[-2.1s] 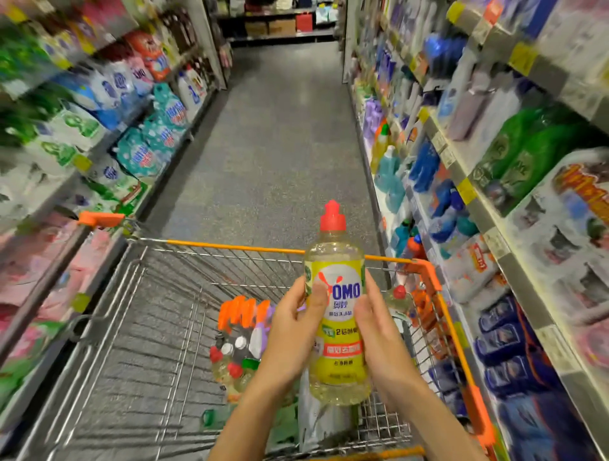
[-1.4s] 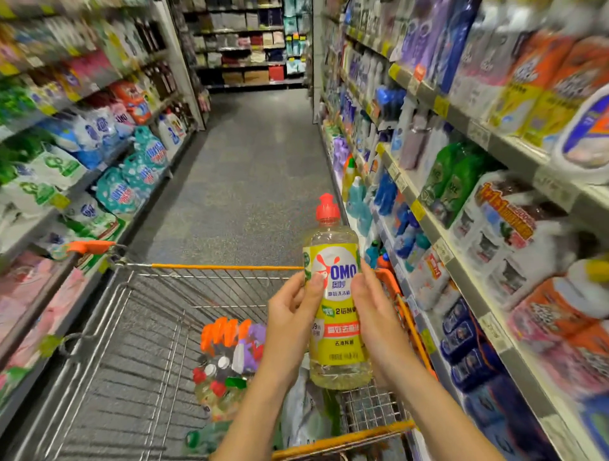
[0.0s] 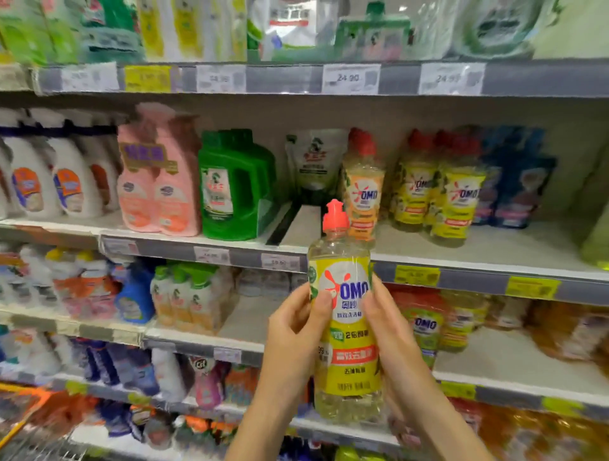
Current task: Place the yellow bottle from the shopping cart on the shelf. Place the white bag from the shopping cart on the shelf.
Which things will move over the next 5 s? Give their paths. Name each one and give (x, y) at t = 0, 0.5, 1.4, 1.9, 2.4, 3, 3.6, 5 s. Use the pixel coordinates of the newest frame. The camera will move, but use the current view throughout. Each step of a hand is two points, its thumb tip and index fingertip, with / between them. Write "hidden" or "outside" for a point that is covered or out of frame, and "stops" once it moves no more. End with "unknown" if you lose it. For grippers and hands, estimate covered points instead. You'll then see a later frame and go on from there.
yellow OMO dish soap bottle with red cap: (344, 316) (424, 249) (421, 218) (417, 209) (416, 207) (408, 207) stops
left hand: (332, 296)/(344, 289) (449, 239)/(443, 221) (430, 216)/(420, 191) (424, 208)/(418, 189) (420, 208)/(413, 192) (439, 207)/(435, 196) (308, 256)/(296, 238) outside
right hand: (351, 289)/(353, 267) (448, 235)/(437, 222) (424, 223)/(438, 192) (425, 207)/(434, 214) (422, 212)/(425, 214) (445, 207)/(443, 199) (320, 262)/(312, 236) outside

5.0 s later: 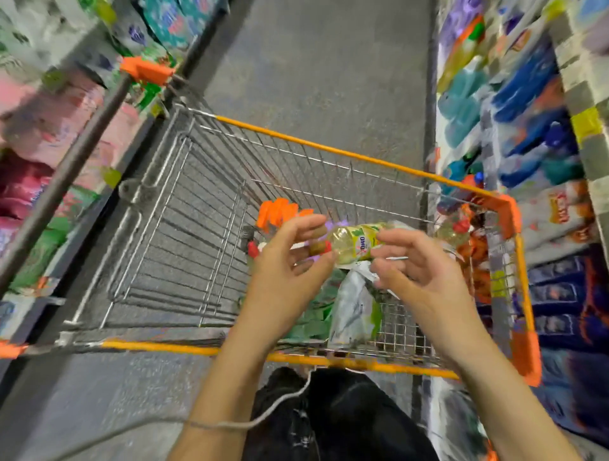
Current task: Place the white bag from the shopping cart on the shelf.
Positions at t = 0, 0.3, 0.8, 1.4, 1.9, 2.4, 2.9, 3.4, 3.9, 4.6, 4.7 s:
white and green Seaways pouch: (355, 309) (355, 309) (355, 306) (374, 304) (399, 219) (347, 219) (367, 218) (493, 297) hidden hidden hidden
left hand: (341, 256)/(332, 223) (329, 254)/(328, 233) (312, 283)/(318, 274) (326, 279)/(335, 262) (332, 196)/(338, 182) (293, 197)/(296, 200) (312, 190)/(313, 199) (421, 257)/(423, 265) unknown
right hand: (372, 262)/(374, 242) (343, 269)/(346, 268) (336, 317)/(338, 319) (365, 296)/(370, 309) (487, 161)/(429, 144) (395, 212)/(397, 196) (424, 221)/(427, 204) outside unknown

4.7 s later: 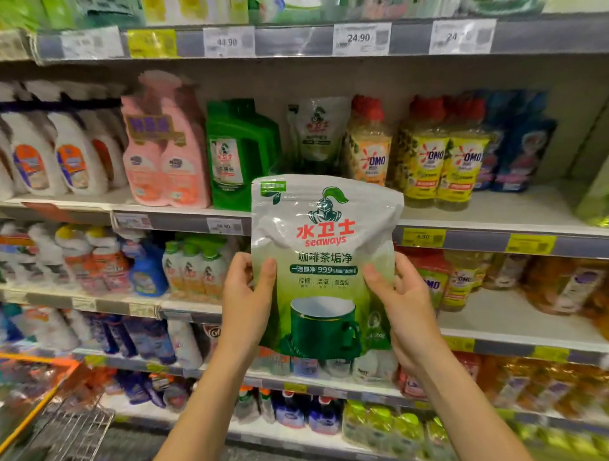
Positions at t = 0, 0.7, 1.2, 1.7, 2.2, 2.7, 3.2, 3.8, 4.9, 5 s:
white and green Seaways pouch: (324, 266) (307, 154) (312, 154) (312, 153) (318, 151) (314, 141) (314, 136) (320, 138) (295, 129) (295, 129)
left hand: (270, 257)/(268, 268) (308, 182)/(276, 145) (308, 184)/(274, 173) (312, 204)/(310, 208) (312, 196)/(315, 196) (308, 189)/(305, 170) (301, 190)/(303, 170) (300, 192)/(302, 175) (264, 186)/(265, 180) (232, 195)/(233, 188)
right hand: (366, 267)/(366, 249) (337, 160)/(344, 155) (321, 179)/(353, 171) (314, 206)/(314, 204) (319, 211)/(317, 197) (322, 178)/(327, 170) (309, 175)/(324, 169) (319, 167)/(331, 163) (264, 184)/(261, 181) (237, 190)/(235, 187)

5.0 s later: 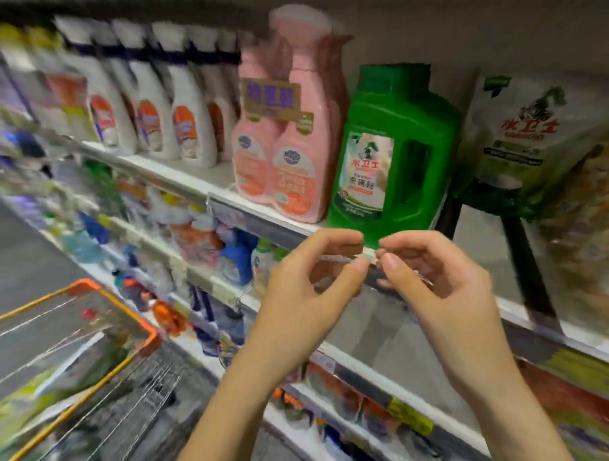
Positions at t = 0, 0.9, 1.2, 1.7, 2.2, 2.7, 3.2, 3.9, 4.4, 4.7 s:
white and green Seaways pouch: hidden outside (16, 406) (20, 416) outside outside outside outside (32, 338) (324, 447)
left hand: (365, 258)/(368, 240) outside outside outside outside outside outside outside (63, 316)/(108, 301) (284, 372)/(293, 342)
right hand: (378, 256)/(376, 248) outside (43, 419)/(50, 397) (73, 393)/(67, 398) outside outside outside outside (162, 373)/(191, 321) outside/(427, 396)

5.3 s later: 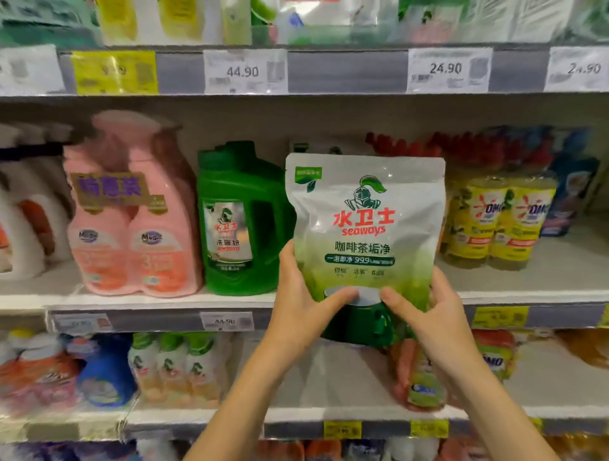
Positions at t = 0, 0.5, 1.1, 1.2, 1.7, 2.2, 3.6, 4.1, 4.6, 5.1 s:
white and green Seaways pouch: (364, 247) (367, 211) (351, 219) (349, 218) (340, 208) (331, 196) (332, 188) (332, 188) hidden hidden
left hand: (358, 292)/(311, 236) (359, 252)/(311, 200) (348, 261)/(334, 215) (347, 260)/(344, 224) (338, 263)/(336, 262) (323, 254)/(320, 235) (348, 241)/(348, 226) (240, 321)/(234, 302) outside unknown
right hand: (384, 293)/(394, 262) (378, 250)/(411, 230) (355, 280)/(358, 265) (351, 291)/(355, 270) (341, 262)/(336, 246) (330, 233)/(333, 233) (359, 257)/(357, 235) (260, 330)/(253, 304) outside outside

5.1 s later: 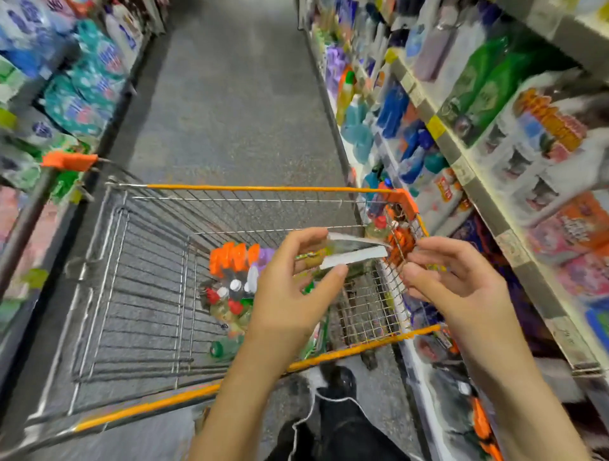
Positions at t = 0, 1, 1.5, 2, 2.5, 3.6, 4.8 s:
white and green Seaways pouch: (355, 259) (352, 259) (357, 243) (406, 208) (388, 182) (372, 165) hidden
left hand: (345, 270)/(337, 237) (318, 247)/(311, 232) (322, 259)/(310, 233) (348, 207)/(339, 168) (347, 243)/(339, 174) (332, 179)/(345, 179) unknown
right hand: (406, 268)/(413, 243) (346, 255)/(343, 262) (361, 234)/(358, 233) unknown

